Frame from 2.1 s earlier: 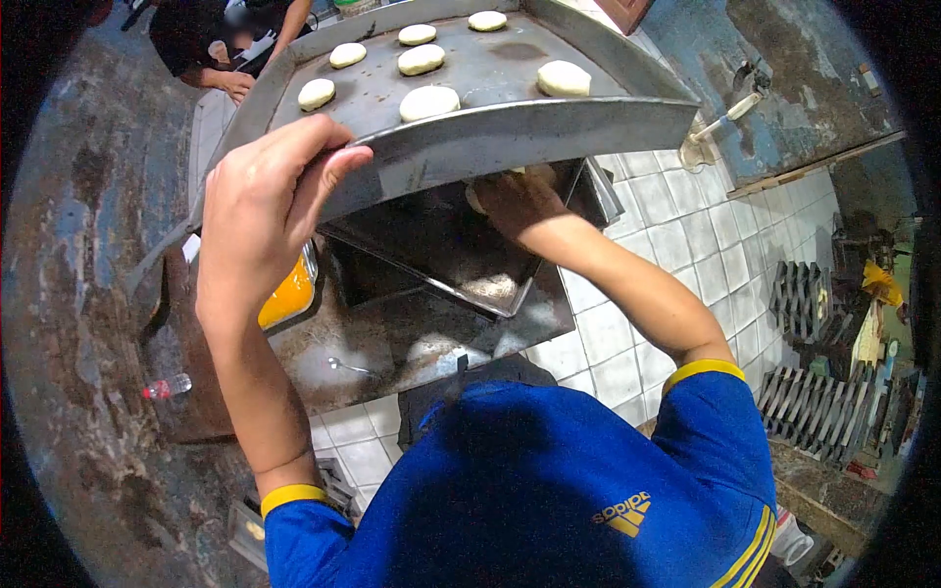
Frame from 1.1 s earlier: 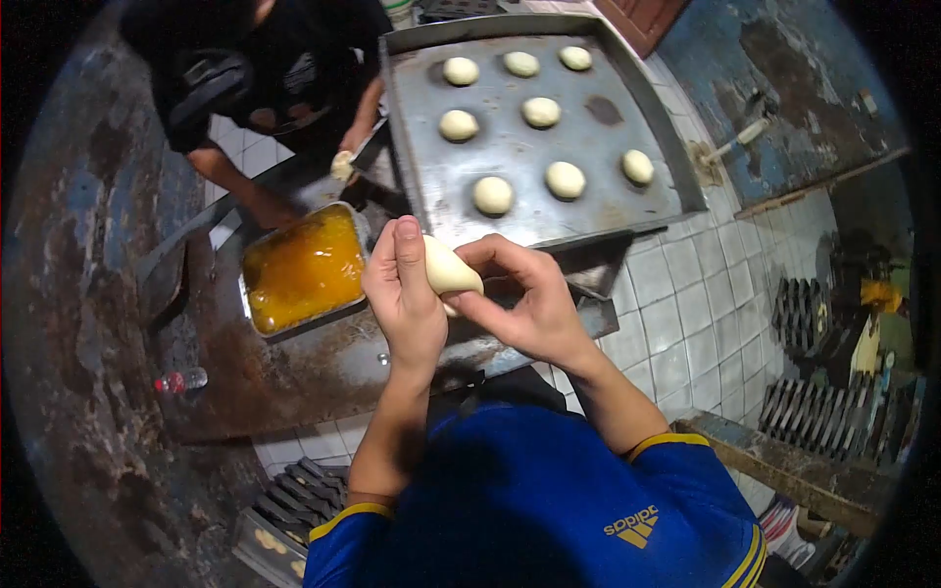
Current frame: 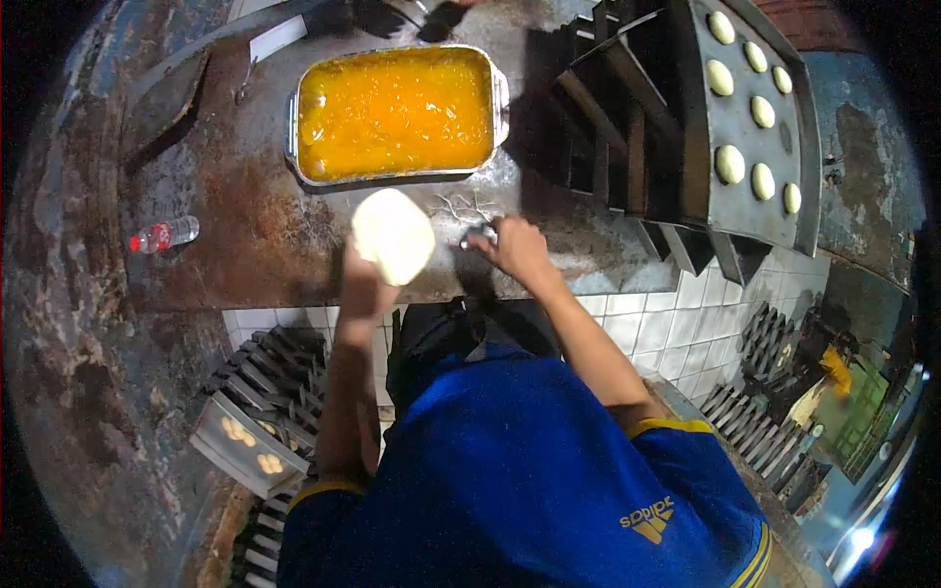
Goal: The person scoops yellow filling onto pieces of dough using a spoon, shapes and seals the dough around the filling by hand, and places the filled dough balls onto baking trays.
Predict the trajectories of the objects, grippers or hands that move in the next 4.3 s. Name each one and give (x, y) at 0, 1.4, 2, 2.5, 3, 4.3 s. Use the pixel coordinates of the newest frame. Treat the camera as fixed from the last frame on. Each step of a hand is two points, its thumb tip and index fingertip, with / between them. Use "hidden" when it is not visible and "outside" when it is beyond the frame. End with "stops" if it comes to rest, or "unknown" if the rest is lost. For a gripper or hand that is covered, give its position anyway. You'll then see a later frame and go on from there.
metal spoon: (479, 235) (380, 166) (373, 203) (422, 217) (486, 244) (486, 244)
pale dough ball: (393, 235) (306, 242) (332, 207) (346, 202) (409, 234) (421, 256)
left hand: (410, 255)/(381, 217) (319, 254)/(290, 238) (352, 210)/(332, 194) (373, 206)/(362, 194) (434, 251)/(429, 227) (437, 254)/(434, 218)
right hand: (475, 239)/(501, 235) (399, 157)/(391, 158) (423, 224)/(392, 207) (462, 250)/(440, 222) (424, 300)/(417, 202) (442, 279)/(425, 223)

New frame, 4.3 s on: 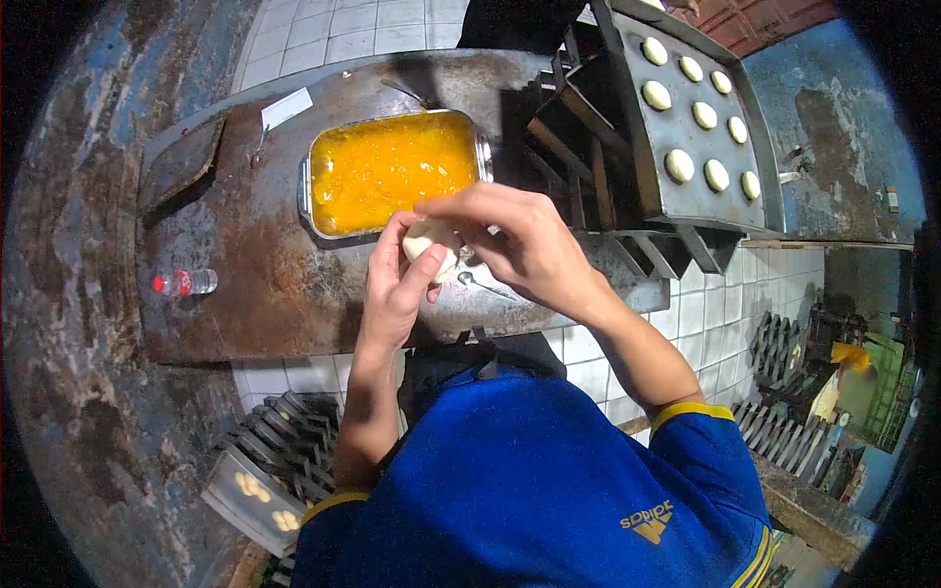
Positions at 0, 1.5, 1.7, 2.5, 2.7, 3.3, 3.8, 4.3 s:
pale dough ball: (431, 247) (684, 217) (696, 242) (704, 213) (693, 215) hidden hidden (703, 215)
pale dough ball: hidden hidden hidden (749, 194) (749, 194) (740, 197) (758, 206) (675, 183)
left hand: (442, 246)/(438, 226) (736, 227)/(709, 161) (700, 245)/(703, 199) (715, 221)/(724, 178) (710, 224)/(716, 181) (734, 215)/(742, 185) (759, 177)/(752, 200) (632, 127)/(652, 168)
right hand: (447, 256)/(433, 213) (701, 276)/(690, 247) (740, 283)/(741, 227) (717, 226)/(718, 200) (696, 225)/(703, 189) (740, 199)/(742, 187) (746, 221)/(746, 205) (673, 152)/(660, 152)

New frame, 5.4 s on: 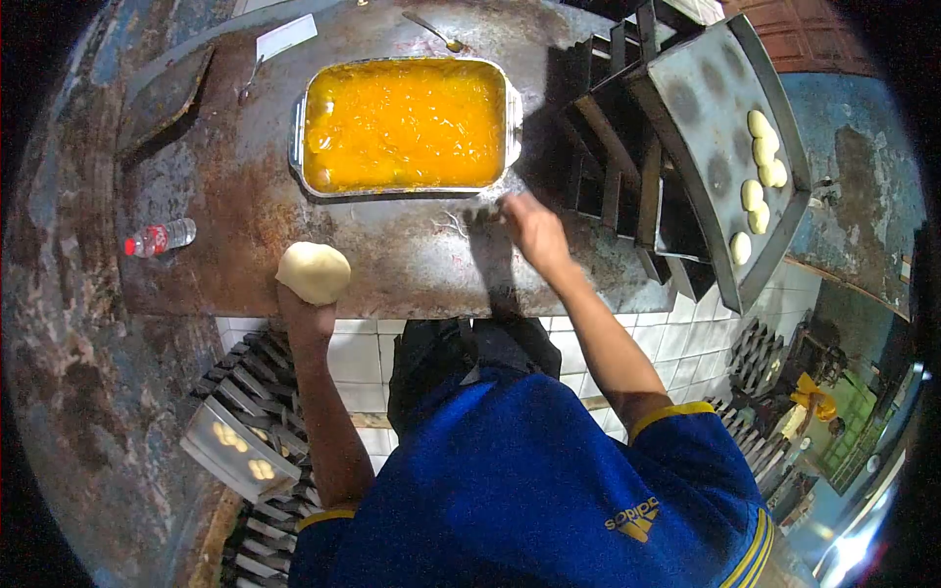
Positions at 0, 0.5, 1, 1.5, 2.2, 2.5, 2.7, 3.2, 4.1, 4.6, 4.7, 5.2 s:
metal spoon: (509, 196) (498, 178) (471, 187) (408, 234) (492, 262) (509, 268) stops
pale dough ball: (313, 272) (322, 267) (344, 254) (383, 230) (477, 275) (488, 274) (487, 272) (493, 264) (631, 238) (787, 311) (788, 295) (778, 213)
left hand: (330, 284)/(301, 257) (333, 277)/(305, 254) (360, 274)/(346, 243) (412, 244)/(387, 219) (491, 308)/(492, 249) (511, 325)/(513, 256) (500, 281)/(500, 239) (466, 270)/(510, 228) (703, 265)/(681, 206) (834, 349)/(860, 294) (831, 323)/(847, 273) (791, 220)/(798, 188)
right hand: (519, 218)/(507, 204) (519, 187)/(507, 175) (493, 189)/(493, 183) (472, 267)/(434, 242) (478, 348)/(476, 244) (513, 308)/(512, 268) (528, 309)/(518, 245) (510, 322)/(513, 258) (670, 288)/(647, 239) (807, 328)/(808, 294) (821, 315)/(822, 283) (804, 248)/(813, 208)

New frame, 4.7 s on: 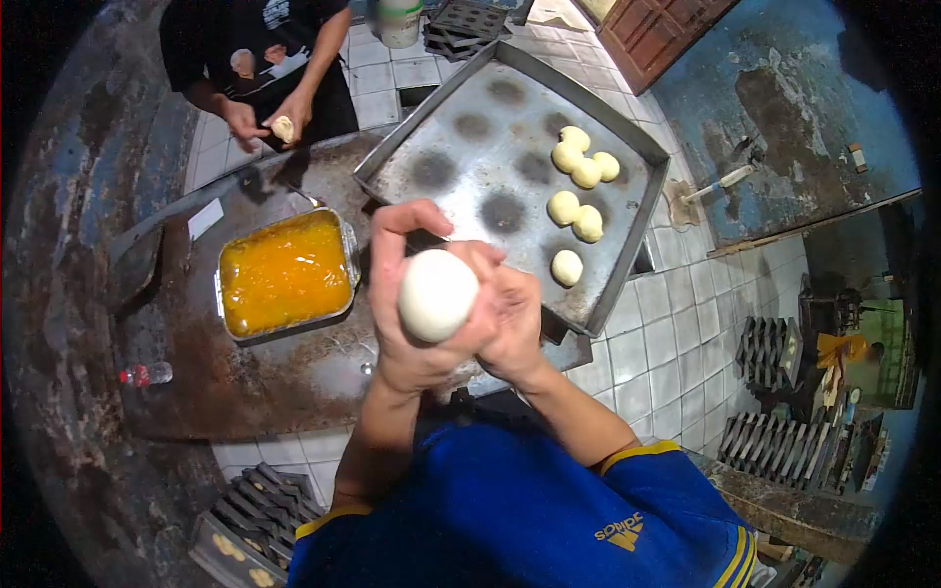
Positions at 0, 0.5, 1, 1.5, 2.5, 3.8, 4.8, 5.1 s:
metal spoon: (369, 369) (369, 369) (369, 369) (369, 369) (369, 369) (371, 364) (320, 308) (277, 316)
pale dough ball: (437, 295) (519, 212) (494, 218) (503, 211) stops
pale dough ball: (588, 223) (588, 223) (588, 223) (588, 223) (492, 246) (265, 355) (238, 371) (241, 355)
left hand: (496, 290)/(444, 222) (539, 207)/(512, 172) (486, 236)/(459, 177) (484, 218)/(471, 175) (459, 194)/(484, 231) (262, 364)/(258, 345) (243, 369)/(237, 364) (248, 356)/(235, 343)
right hand: (478, 291)/(461, 255) (519, 228)/(518, 178) (487, 239)/(485, 185) (562, 197)/(566, 157) (491, 271)/(494, 238) (384, 369)/(390, 365) (334, 310)/(329, 304) (297, 316)/(293, 315)

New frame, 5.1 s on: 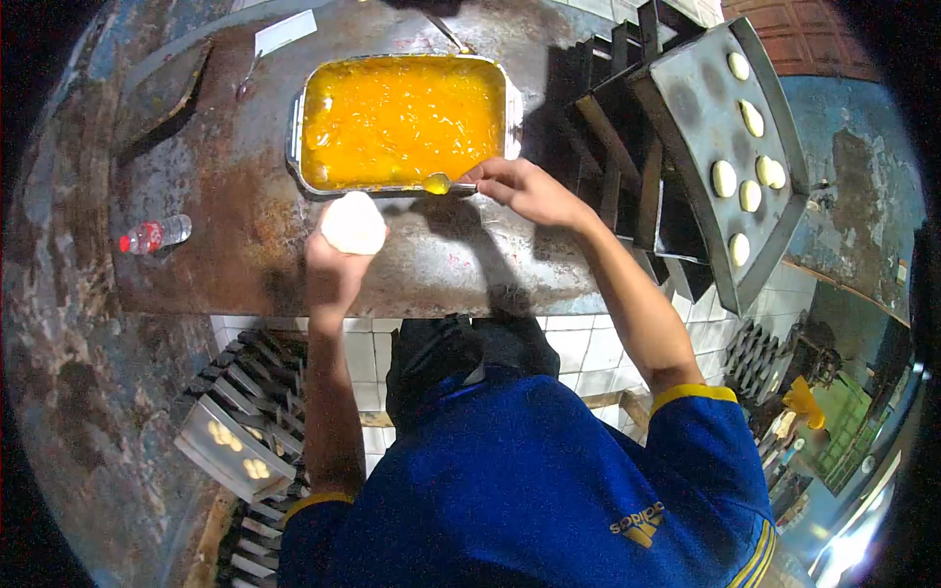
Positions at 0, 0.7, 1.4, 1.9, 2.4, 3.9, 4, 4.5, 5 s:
metal spoon: (453, 184) (486, 236) (502, 274) stops
pale dough ball: (353, 223) (383, 211) (474, 273) (488, 281) (476, 254) (762, 185) (771, 171) (683, 117) (689, 105)
left hand: (383, 231)/(361, 208) (409, 214)/(398, 199) (474, 324)/(483, 239) (480, 263)/(487, 226) (484, 264)/(494, 233) (782, 200)/(807, 159) (778, 182)/(789, 138) (722, 149)/(733, 76) (728, 154)/(745, 95)
right hand: (481, 191)/(468, 186) (497, 249)/(497, 246) (499, 279)/(496, 251) (485, 334)/(491, 246) (527, 315)/(542, 206) (814, 264)/(819, 205) (804, 217)/(808, 161) (685, 129)/(690, 83) (789, 244)/(784, 221)

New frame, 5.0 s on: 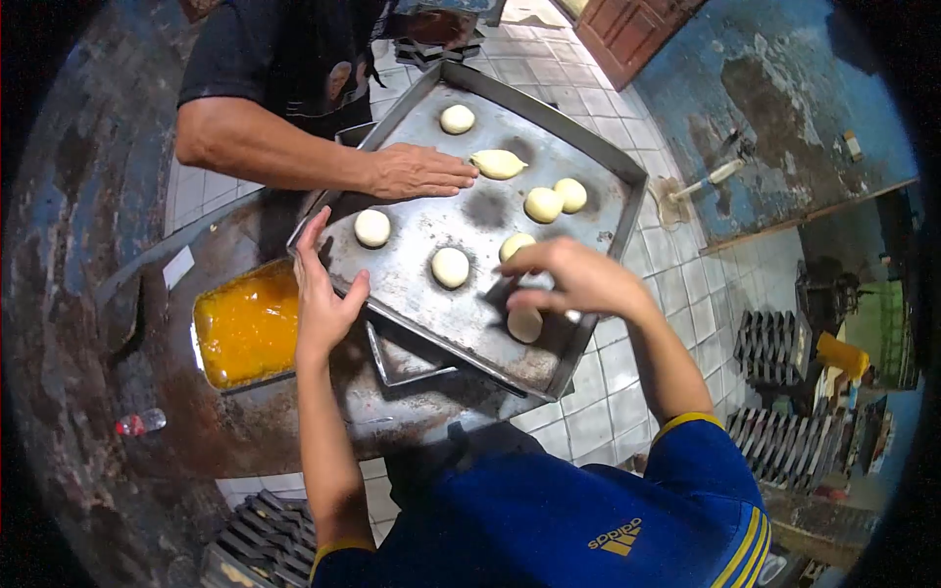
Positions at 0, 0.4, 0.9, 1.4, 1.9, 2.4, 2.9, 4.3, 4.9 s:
metal spoon: (370, 420) (370, 420) (370, 420) (370, 420) (370, 420) (329, 369) (311, 358) (275, 434) (275, 434)
pale dough ball: (516, 248) (512, 251) (325, 347) (191, 409) (250, 437) (221, 434) (219, 432) (248, 423) (227, 425)
left hand: (360, 273)/(321, 214) (358, 273)/(319, 219) (263, 326)/(309, 340) (150, 395)/(167, 403) (260, 456)/(245, 422) (230, 438)/(211, 424) (221, 439)/(212, 423) (252, 436)/(248, 419) (221, 433)/(233, 413)
right hand: (518, 300)/(508, 274) (522, 268)/(514, 240) (312, 383)/(318, 351) (147, 386)/(164, 396) (207, 399)/(224, 403) (326, 381)/(318, 369) (311, 358)/(304, 354) (262, 452)/(260, 411) (215, 439)/(212, 408)

